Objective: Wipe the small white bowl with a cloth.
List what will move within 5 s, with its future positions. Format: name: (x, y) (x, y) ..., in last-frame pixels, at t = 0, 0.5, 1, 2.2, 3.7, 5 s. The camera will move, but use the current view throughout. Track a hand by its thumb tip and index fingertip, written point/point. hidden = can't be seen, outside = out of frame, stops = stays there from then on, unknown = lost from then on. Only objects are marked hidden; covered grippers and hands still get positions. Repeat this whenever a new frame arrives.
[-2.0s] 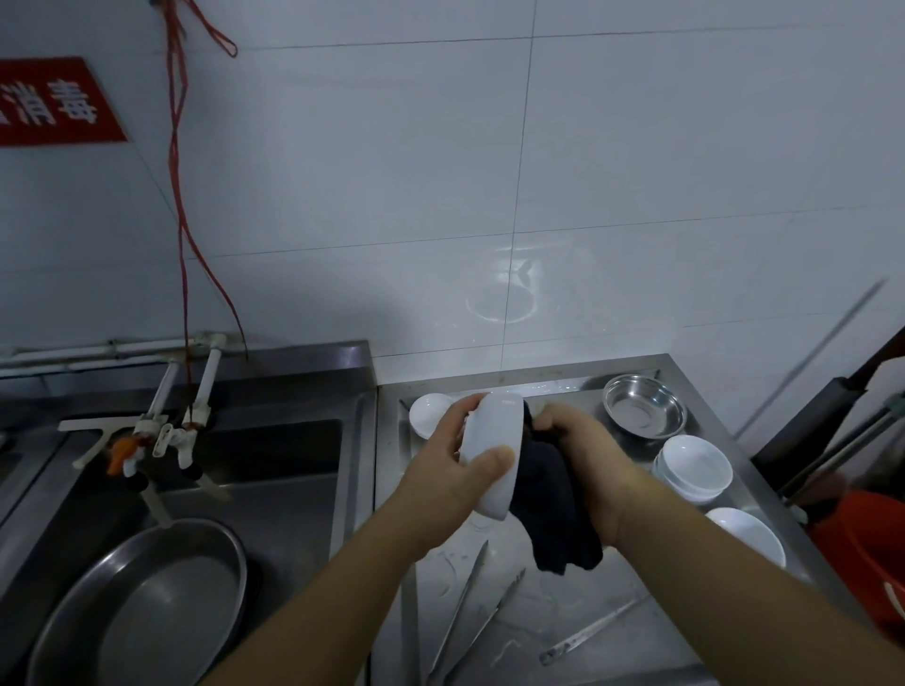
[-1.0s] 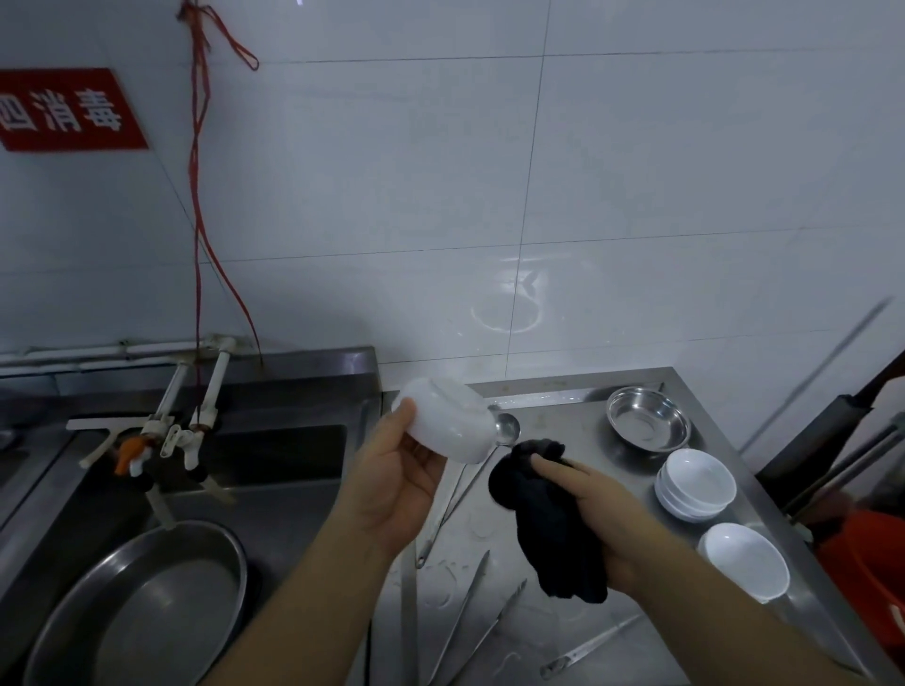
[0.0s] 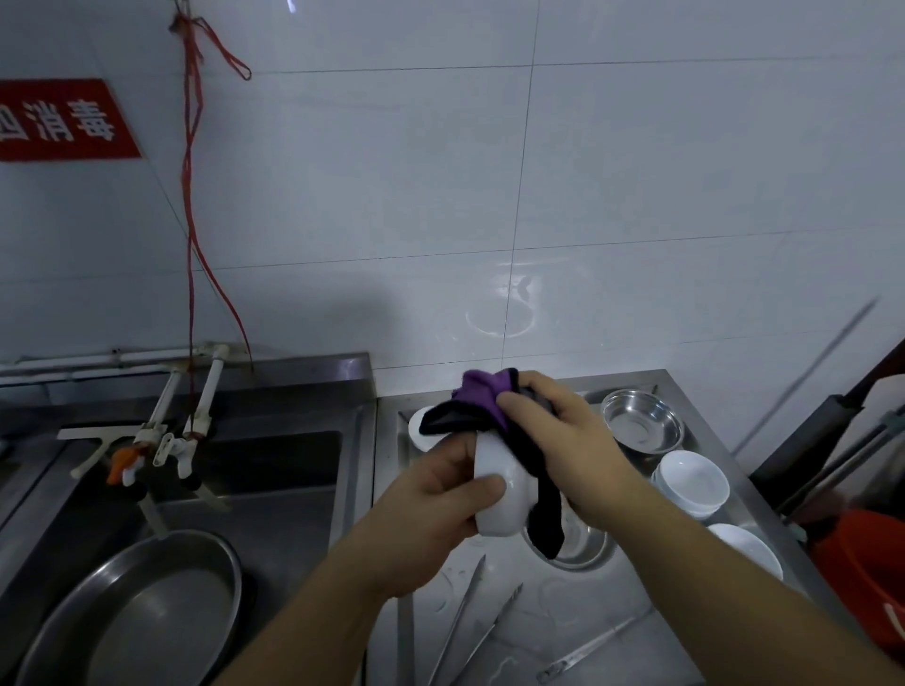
small white bowl: (502, 481) (506, 478) (517, 447) (520, 437) (513, 461) (672, 484)
black and purple cloth: (506, 427) (534, 499) (540, 506) (557, 483) (552, 518) (737, 533)
left hand: (500, 475)/(513, 444) (494, 456)/(511, 439) (513, 451)/(526, 428) (500, 423)/(521, 406) (537, 505)/(544, 492) (618, 476)/(626, 470)
right hand: (500, 397)/(489, 401) (516, 403)/(481, 427) (539, 388)/(498, 418) (556, 371)/(516, 396) (546, 419)/(526, 445) (734, 469)/(718, 466)

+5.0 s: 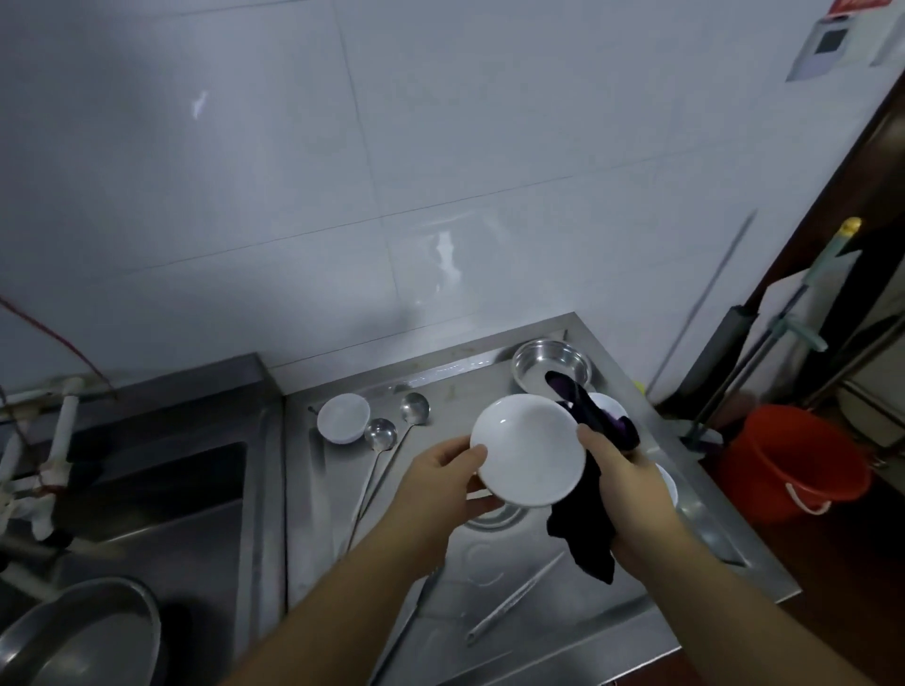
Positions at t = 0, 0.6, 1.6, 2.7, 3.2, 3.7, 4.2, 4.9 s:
small white bowl: (527, 450) (686, 433) (650, 478) (635, 482) stops
small white bowl: (344, 419) (344, 419) (344, 419) (344, 419) (344, 419) (344, 419) (343, 416) (325, 441)
black and purple cloth: (587, 488) (750, 445) (700, 465) (668, 434) (506, 459) (426, 470) (418, 454) (426, 471)
left hand: (479, 450)/(489, 442) (637, 438)/(642, 427) (614, 479)/(616, 472) (578, 484)/(569, 473) (428, 535)/(419, 530) (330, 520)/(330, 517) (339, 437)/(336, 452) (318, 456)/(320, 459)
right hand: (579, 425)/(572, 422) (732, 416)/(726, 412) (685, 470)/(695, 465) (654, 440)/(669, 445) (501, 467)/(511, 471) (420, 469)/(432, 465) (412, 455)/(425, 458) (425, 446)/(420, 443)

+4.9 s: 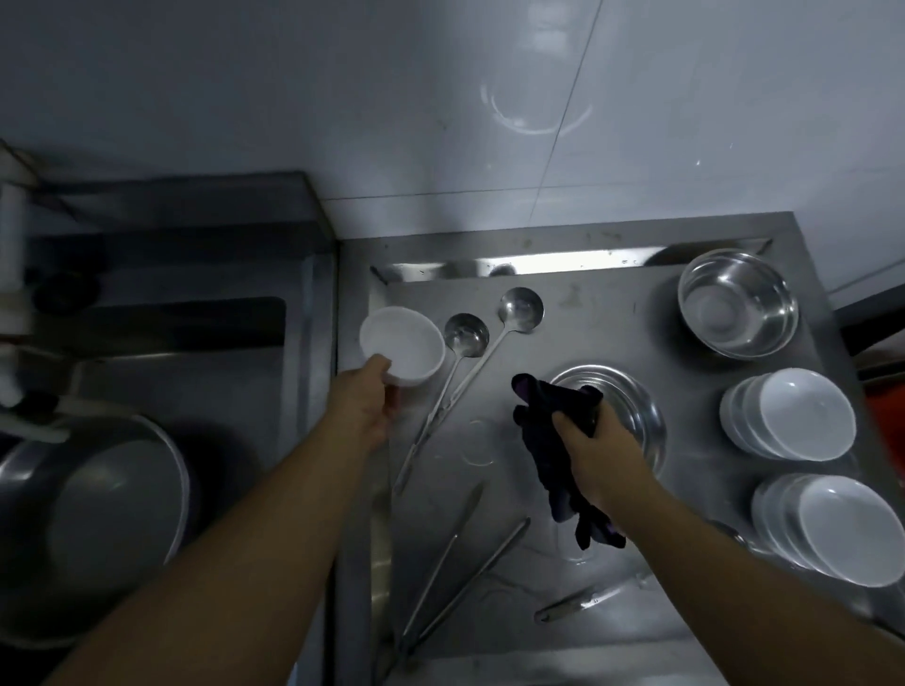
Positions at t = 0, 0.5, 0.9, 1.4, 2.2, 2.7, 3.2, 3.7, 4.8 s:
small white bowl: (402, 345) (580, 518) outside outside outside outside outside outside (812, 578)
black and purple cloth: (557, 450) (604, 445) outside outside hidden (692, 675) outside outside outside
left hand: (388, 362)/(390, 365) (562, 492)/(573, 479) outside/(801, 574) outside unknown
right hand: (559, 409)/(557, 407) (635, 477)/(616, 445) outside outside unknown

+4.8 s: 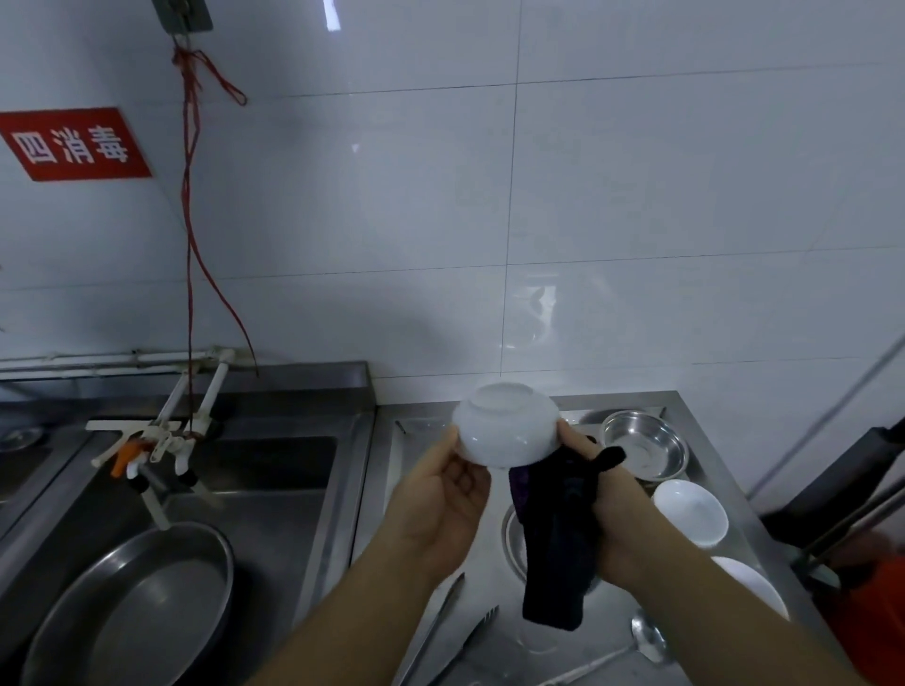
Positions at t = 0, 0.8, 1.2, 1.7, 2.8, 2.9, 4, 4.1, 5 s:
small white bowl: (506, 423) (493, 489) (533, 435) (535, 452) (548, 425) (540, 427) (531, 479) (542, 488) (753, 548)
black and purple cloth: (557, 521) (517, 436) (574, 430) (580, 457) (589, 461) (579, 468) (557, 535) (569, 543) (841, 594)
left hand: (462, 429)/(484, 426) (504, 443)/(525, 427) (519, 437)/(541, 408) (520, 420)/(546, 411) (556, 480)/(572, 433) (540, 446)/(556, 417) (514, 487)/(529, 486) (510, 472)/(517, 451) (703, 529)/(707, 525)
right hand: (554, 423)/(516, 444) (509, 447)/(504, 397) (562, 357)/(532, 377) (568, 375)/(555, 383) (574, 394)/(569, 410) (573, 396)/(562, 409) (569, 470)/(582, 480) (594, 475)/(606, 484) (799, 553)/(816, 550)

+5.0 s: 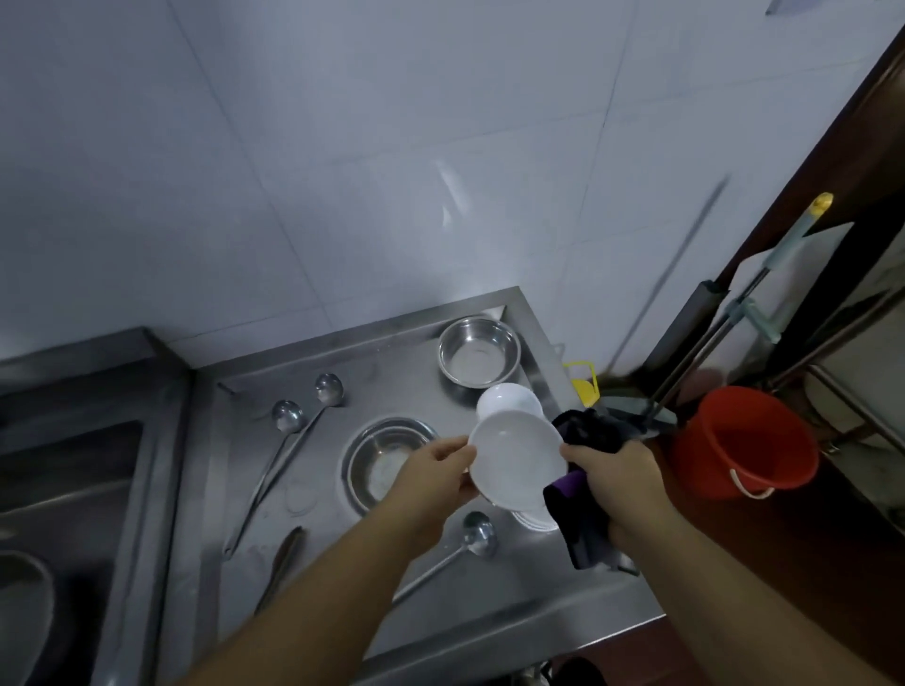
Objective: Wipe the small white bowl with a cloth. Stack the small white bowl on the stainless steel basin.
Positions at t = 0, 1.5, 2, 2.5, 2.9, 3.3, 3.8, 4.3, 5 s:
small white bowl: (518, 458) (547, 478) (537, 480) (537, 480) (537, 480) (537, 480) (537, 480) (553, 474) (555, 481)
black and purple cloth: (583, 488) (597, 487) (567, 464) (372, 593) (329, 631) (363, 663) (318, 640) stops
stack of white bowls: (536, 522) (536, 522) (536, 522) (536, 522) (536, 522) (536, 522) (536, 522) (555, 476) (557, 483)
left hand: (474, 451)/(482, 444) (512, 493)/(518, 470) (457, 527)/(457, 508) (286, 658)/(288, 635) (275, 666)/(280, 645) (321, 605)/(330, 586) (444, 541)/(445, 524) (509, 460)/(495, 476) (507, 473)/(526, 494)
right hand: (562, 451)/(578, 443) (585, 481)/(591, 490) (553, 482)/(563, 482) (367, 623)/(365, 584) (307, 685)/(318, 654) (379, 616)/(386, 578) (544, 572)/(545, 546) (574, 447)/(564, 467) (572, 456)/(553, 471)

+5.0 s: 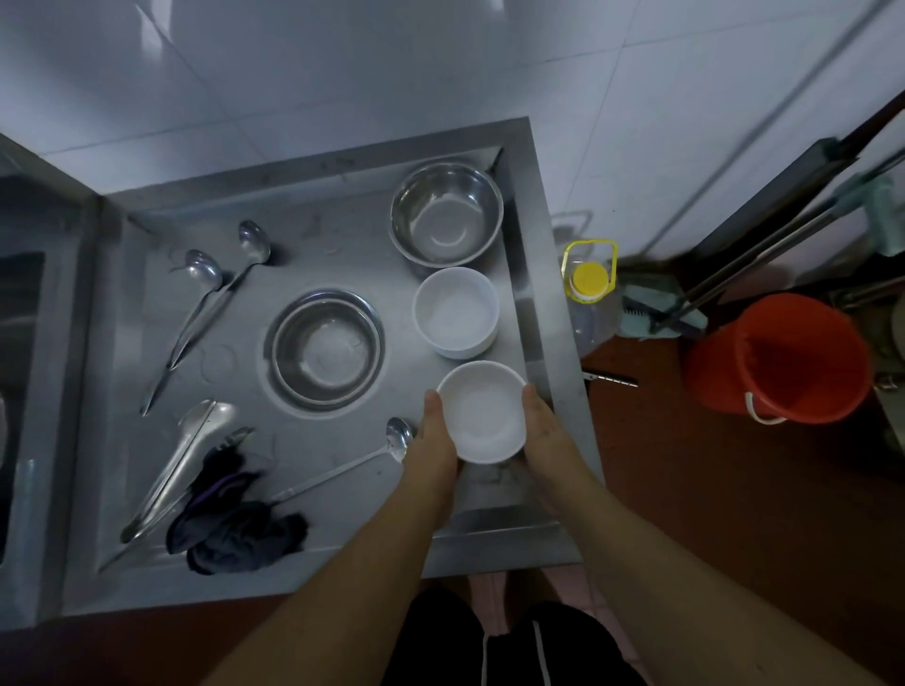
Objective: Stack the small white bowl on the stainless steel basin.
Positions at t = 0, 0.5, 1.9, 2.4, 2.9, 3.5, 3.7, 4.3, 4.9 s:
small white bowl: (482, 412) (456, 331) (439, 177) (440, 172) (440, 172) hidden hidden hidden hidden
stack of white bowls: (482, 416) (457, 344) (437, 196) (437, 204) stops
stack of white bowls: (457, 311) (457, 311) (457, 311) (457, 311) (458, 314) (430, 167) (425, 115) (437, 140) (433, 141)
left hand: (430, 389)/(454, 414) (402, 325)/(424, 331) (408, 170)/(423, 186) (395, 213)/(405, 222) (417, 308)/(437, 315) (376, 151)/(391, 171) (377, 89)/(395, 118) (392, 113)/(397, 148) (366, 254)/(370, 267)
right hand: (515, 384)/(499, 388) (517, 276)/(481, 308) (478, 152)/(468, 185) (493, 205)/(490, 225) (497, 300)/(486, 312) (483, 136)/(470, 170) (479, 79)/(470, 122) (483, 101)/(478, 147) (479, 243)/(473, 266)

